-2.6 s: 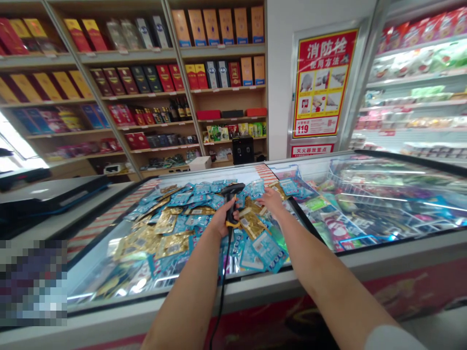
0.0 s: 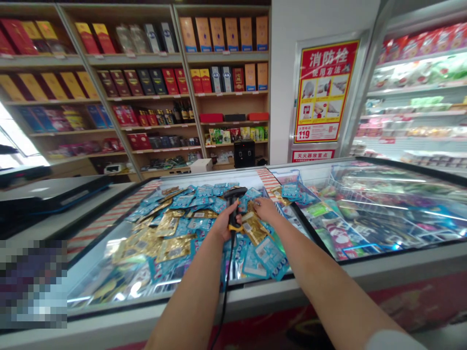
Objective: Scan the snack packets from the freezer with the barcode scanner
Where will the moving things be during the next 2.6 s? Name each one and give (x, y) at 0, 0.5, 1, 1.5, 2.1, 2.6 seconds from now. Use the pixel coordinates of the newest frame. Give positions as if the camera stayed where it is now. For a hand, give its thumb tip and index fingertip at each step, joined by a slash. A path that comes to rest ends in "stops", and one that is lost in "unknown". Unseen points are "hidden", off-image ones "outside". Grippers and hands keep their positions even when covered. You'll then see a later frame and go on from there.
blue snack packet: (252, 194) (252, 194) (253, 197) (265, 197) (264, 197) (262, 194)
right hand: (254, 204)/(253, 202) (255, 205)/(251, 196) (260, 204)/(254, 196) (270, 197)/(268, 205) (272, 199)/(271, 202) (271, 199)/(269, 198)

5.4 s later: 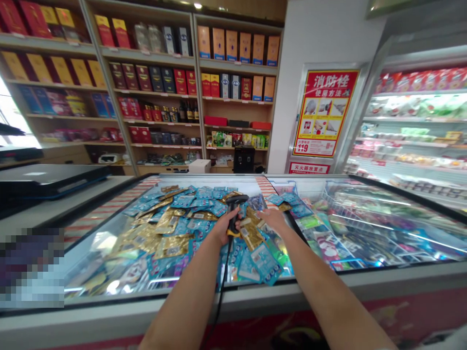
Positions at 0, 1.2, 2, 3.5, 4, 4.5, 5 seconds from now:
gold snack packet: (255, 217) (265, 200) (262, 201) (283, 206) (287, 208) stops
gold snack packet: (252, 235) (252, 235) (252, 235) (252, 235) (252, 235) (252, 235) (265, 213)

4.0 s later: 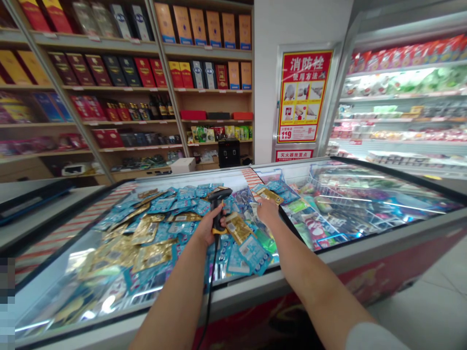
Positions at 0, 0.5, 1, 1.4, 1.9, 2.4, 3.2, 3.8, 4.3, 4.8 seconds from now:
gold snack packet: (239, 229) (239, 229) (250, 206) (247, 195) (253, 192) (253, 193) (250, 191) (259, 189) (268, 190) (275, 191)
right hand: (260, 205)/(257, 202) (241, 208)/(242, 209) (257, 195)/(258, 194) (250, 204)/(251, 201) (253, 201)/(253, 203) (254, 201)/(254, 204) (254, 200)/(254, 198) (262, 199)/(260, 195) unknown

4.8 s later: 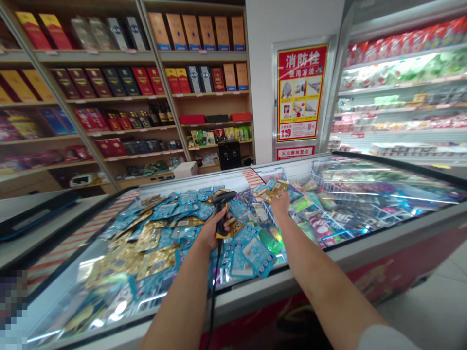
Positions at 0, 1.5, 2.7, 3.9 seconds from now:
blue snack packet: (239, 209) (240, 209) (251, 196) (251, 194)
right hand: (276, 196)/(276, 191) (247, 212)/(245, 200) (256, 200)/(254, 195) (258, 200)/(254, 199)

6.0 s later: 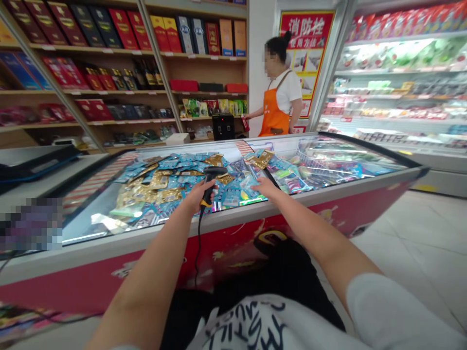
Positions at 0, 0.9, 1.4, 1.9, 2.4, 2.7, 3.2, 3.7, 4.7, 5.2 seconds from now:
black and yellow barcode scanner: (211, 180) (239, 195) (238, 194) (238, 194) (238, 195) (238, 195) (237, 195) (239, 196) (218, 198) (212, 200)
blue snack packet: (250, 183) (261, 186) (260, 187) (261, 187) (261, 185) (261, 186) (260, 186) (260, 186) hidden hidden
left hand: (217, 181)/(215, 184) (247, 198)/(242, 199) (245, 197)/(241, 203) (245, 198)/(240, 205) (244, 199)/(239, 205) (245, 198)/(240, 205) (245, 199)/(240, 205) (246, 202)/(240, 208) (226, 200)/(222, 208) (220, 203)/(218, 208)
right hand: (250, 187)/(253, 185) (263, 191)/(266, 188) stops

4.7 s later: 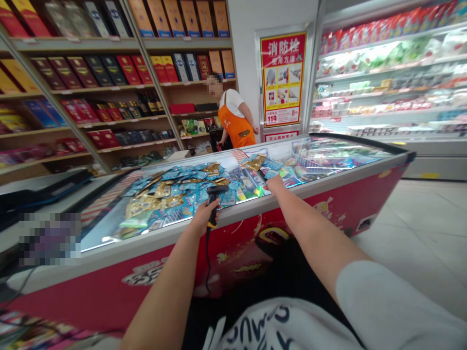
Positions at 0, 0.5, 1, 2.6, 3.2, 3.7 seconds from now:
black and yellow barcode scanner: (214, 197) (209, 200) (216, 198) (231, 194) (226, 204) (227, 206)
blue snack packet: hidden (231, 193) (246, 183) (249, 184) (238, 195) (251, 191)
left hand: (221, 199)/(219, 207) (216, 202)/(215, 208) (223, 199)/(221, 205) (239, 196)/(235, 200) (235, 205)/(231, 210) (236, 207)/(232, 213)

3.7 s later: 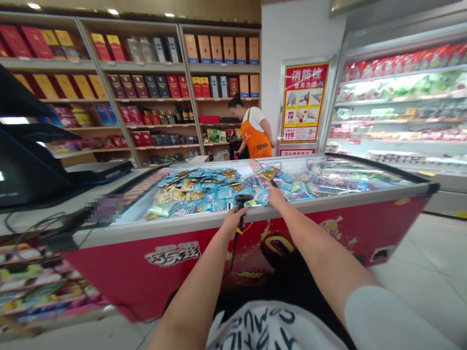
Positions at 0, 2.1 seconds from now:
black and yellow barcode scanner: (242, 205) (230, 208)
blue snack packet: (263, 196) (286, 183)
left hand: (249, 206)/(244, 212) (239, 209)/(236, 216)
right hand: (265, 195)/(264, 194) (283, 192)/(282, 185)

